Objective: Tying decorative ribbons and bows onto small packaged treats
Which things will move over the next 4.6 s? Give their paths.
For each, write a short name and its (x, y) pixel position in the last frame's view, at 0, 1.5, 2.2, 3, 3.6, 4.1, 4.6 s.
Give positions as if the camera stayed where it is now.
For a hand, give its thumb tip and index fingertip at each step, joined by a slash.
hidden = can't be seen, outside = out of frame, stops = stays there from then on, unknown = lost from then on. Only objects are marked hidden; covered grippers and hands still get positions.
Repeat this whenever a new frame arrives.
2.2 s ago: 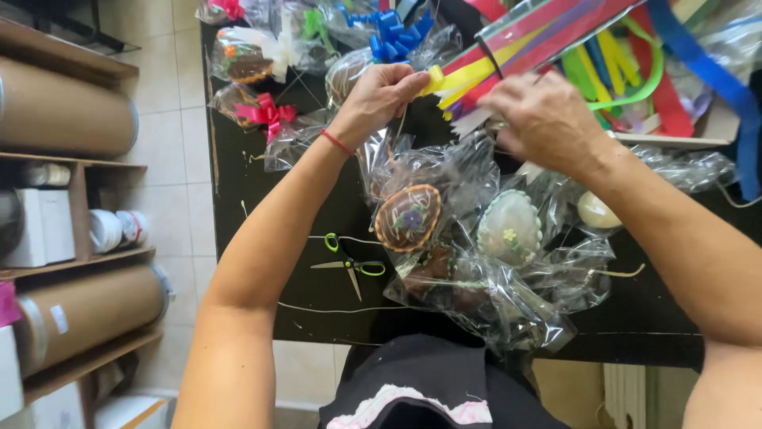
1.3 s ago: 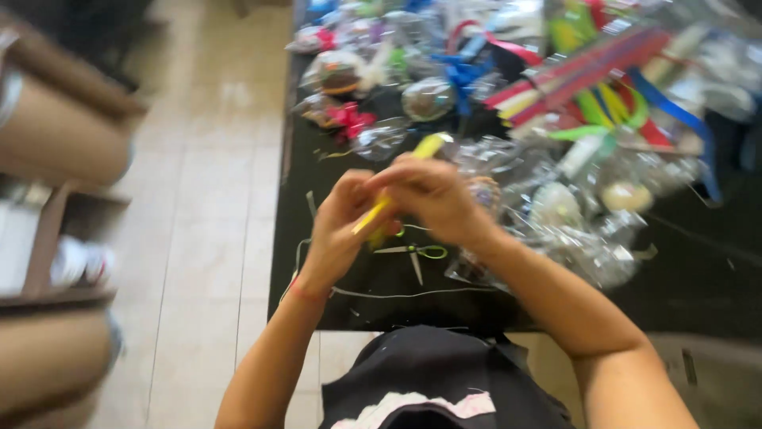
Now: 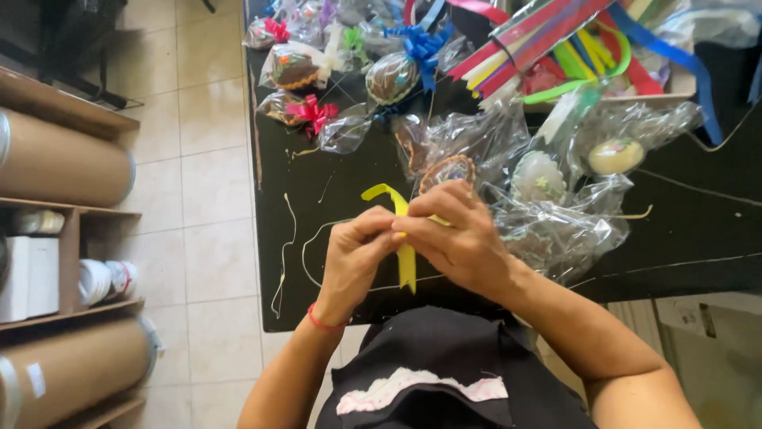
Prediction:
yellow pull-bow ribbon: (402, 232) (384, 269) (365, 256) (375, 285) (369, 287) (348, 304) (381, 350)
left hand: (410, 233)/(408, 233) (368, 259)/(370, 258) (336, 251)/(340, 249) (365, 281)/(369, 280) (348, 300)/(345, 285) (194, 316)/(227, 341) outside
right hand: (399, 237)/(395, 225) (344, 247)/(358, 255) (389, 228)/(384, 254) (363, 269)/(365, 251) (346, 298)/(347, 304) (341, 310)/(336, 310) (385, 354)/(413, 360)

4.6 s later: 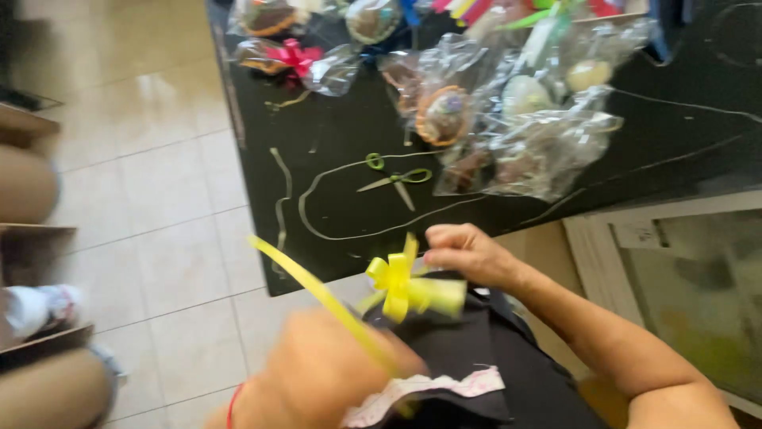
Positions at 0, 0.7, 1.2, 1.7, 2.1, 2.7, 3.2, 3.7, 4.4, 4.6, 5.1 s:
yellow pull-bow ribbon: (401, 286) (419, 280) stops
chocolate figure in cellophane bag: (468, 170) (468, 170) (499, 164) (485, 158) (451, 168) (403, 212) (382, 201) (355, 171) (342, 147) (341, 150) (348, 159)
left hand: (377, 366)/(365, 378) (634, 48)/(641, 21) (501, 185)/(499, 139) (478, 182)/(472, 154) (448, 197)/(436, 165) (371, 244)/(377, 215) (365, 212)/(367, 186) (339, 164)/(343, 163) (300, 220)/(310, 189) (209, 184)/(212, 178) (303, 142)/(331, 145)
right hand: (425, 263)/(455, 264) (658, 112)/(649, 104) (565, 145)/(566, 162) (578, 129)/(568, 136) (478, 122)/(502, 124) (425, 102)/(411, 172) (386, 206)/(374, 201) (364, 161)/(341, 150) (344, 120)/(328, 123) (345, 128)/(322, 122) (353, 137)/(337, 132)

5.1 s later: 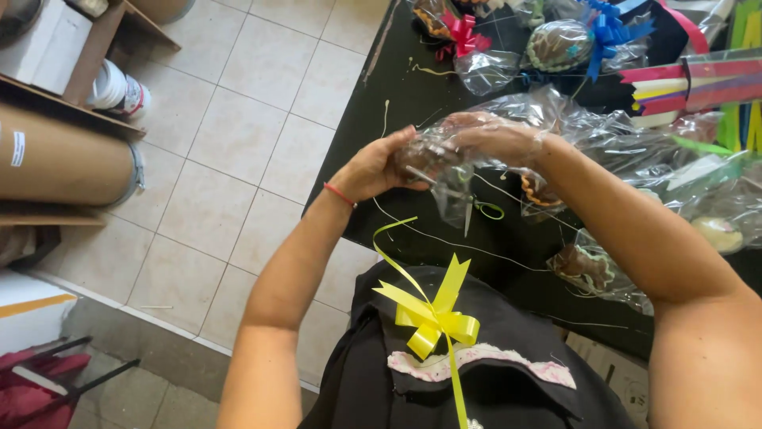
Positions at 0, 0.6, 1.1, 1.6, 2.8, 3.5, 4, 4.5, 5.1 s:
yellow pull-bow ribbon: (437, 323) (437, 323) (437, 323) (437, 323) (437, 323) (437, 323) (576, 270) (634, 67) (607, 90)
chocolate figure in cellophane bag: (431, 157) (408, 147) (417, 166) (422, 168) (410, 184) (403, 191) (422, 215) stops
lime green ribbon: (702, 145) (702, 145) (702, 145) (702, 145) (702, 145) (702, 145) (719, 152) (652, 156) outside
left hand: (410, 123)/(430, 140) (390, 157)/(403, 143) (414, 183)/(418, 159) (416, 191)/(420, 167) (395, 178)/(395, 181) (387, 137)/(378, 122) (647, 221)/(642, 243) (676, 2)/(672, 26) outside
right hand: (455, 148)/(442, 132) (439, 160)/(457, 144) (429, 145)/(427, 145) (439, 136)/(441, 150) (409, 165)/(407, 157) (400, 176)/(404, 170) outside (747, 146)/(742, 156) outside

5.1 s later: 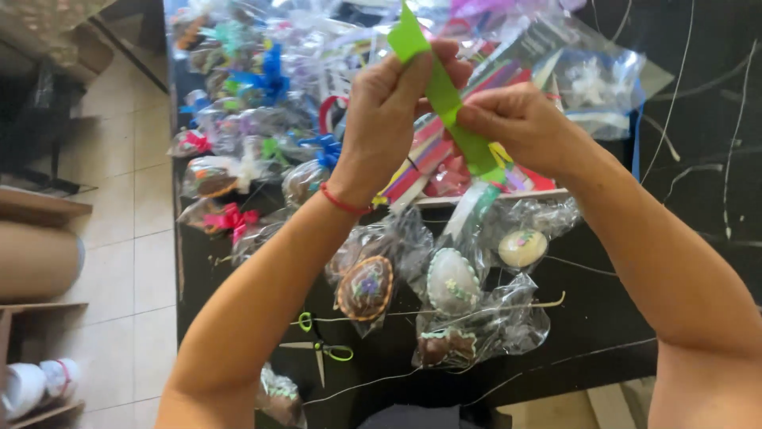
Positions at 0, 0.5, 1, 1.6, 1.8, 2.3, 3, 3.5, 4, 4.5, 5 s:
lime green ribbon: (445, 101) (231, 312) (210, 421) (203, 368) (193, 373) (216, 385) (383, 11) (545, 106) (466, 124) stops
dark green pull-bow ribbon: hidden hidden hidden hidden hidden hidden hidden hidden (477, 160) (469, 152) (424, 135)
left hand: (427, 57)/(453, 52) (163, 361)/(240, 332) (129, 422)/(208, 404) (158, 346)/(176, 326) (156, 333)/(156, 329) (194, 371)/(192, 316) (393, 44)/(414, 37) (549, 104)/(543, 77) (465, 222)/(457, 226) (460, 125)/(463, 119) (369, 115)/(382, 102)
right hand: (460, 119)/(451, 145) (181, 259)/(175, 244) (170, 400)/(186, 370) (214, 378)/(215, 385) (208, 399)/(213, 405) (216, 393)/(218, 388) (498, 169)/(489, 164) (485, 205)/(480, 202) (481, 157)/(475, 166) (460, 155)/(464, 157) (508, 96)/(505, 108)

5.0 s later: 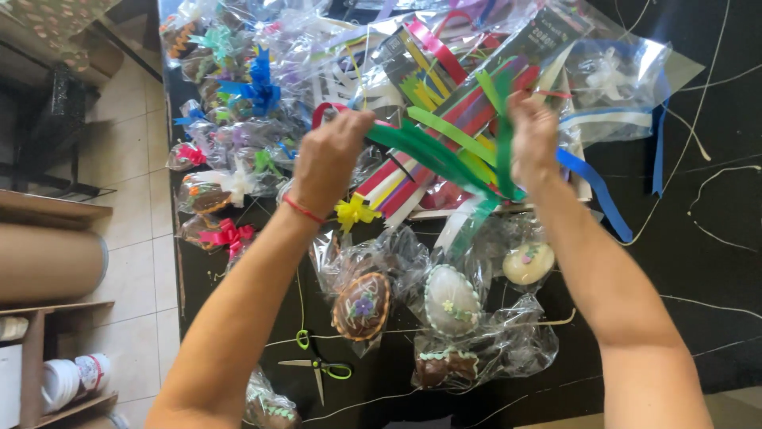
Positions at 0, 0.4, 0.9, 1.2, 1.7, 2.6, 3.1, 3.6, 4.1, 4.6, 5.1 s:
dark green pull-bow ribbon: (423, 145) (344, 150) (313, 215) (330, 258) (245, 376) outside outside outside outside outside outside
dark green ribbon strip: (505, 137) (492, 134) (477, 131) stops
left hand: (362, 128)/(375, 115) (308, 153)/(309, 143) (258, 191)/(262, 209) (295, 289)/(286, 267) (257, 376)/(242, 352) outside outside outside outside outside outside
right hand: (514, 97)/(511, 110) (405, 125)/(401, 116) (325, 199)/(313, 196) (318, 218)/(313, 212) (209, 351)/(196, 337) outside outside (324, 202)/(350, 215) outside outside outside

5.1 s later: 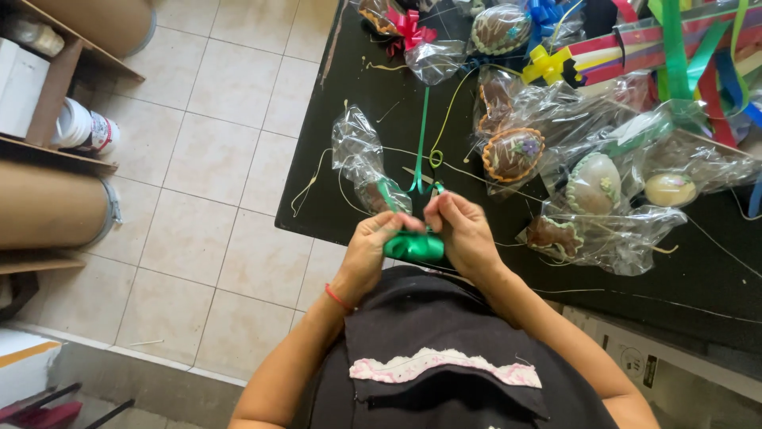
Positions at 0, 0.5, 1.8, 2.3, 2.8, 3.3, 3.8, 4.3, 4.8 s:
chocolate figure in cellophane bag: (367, 176) (367, 176) (367, 176) (367, 176) (367, 176) (367, 176) (380, 185) (413, 166) (424, 184)
dark green pull-bow ribbon: (414, 245) (418, 265) (395, 237) (399, 249) (399, 262) (370, 184) (389, 179) (437, 211) (443, 192)
left hand: (408, 213)/(420, 221) (419, 245)/(420, 245) (144, 230)/(183, 256) (268, 216)/(225, 216) (385, 238)/(405, 232) (342, 195)/(347, 197) (368, 191)/(371, 191) (403, 201)/(405, 201) (413, 190)/(416, 190)
right hand: (446, 192)/(429, 216) (409, 222)/(412, 219) (411, 224)/(406, 222) (414, 236)/(425, 249) (393, 239)/(406, 252) (390, 162)/(397, 167) (398, 173)/(398, 178) (434, 197)/(432, 194) (432, 184)/(429, 179)

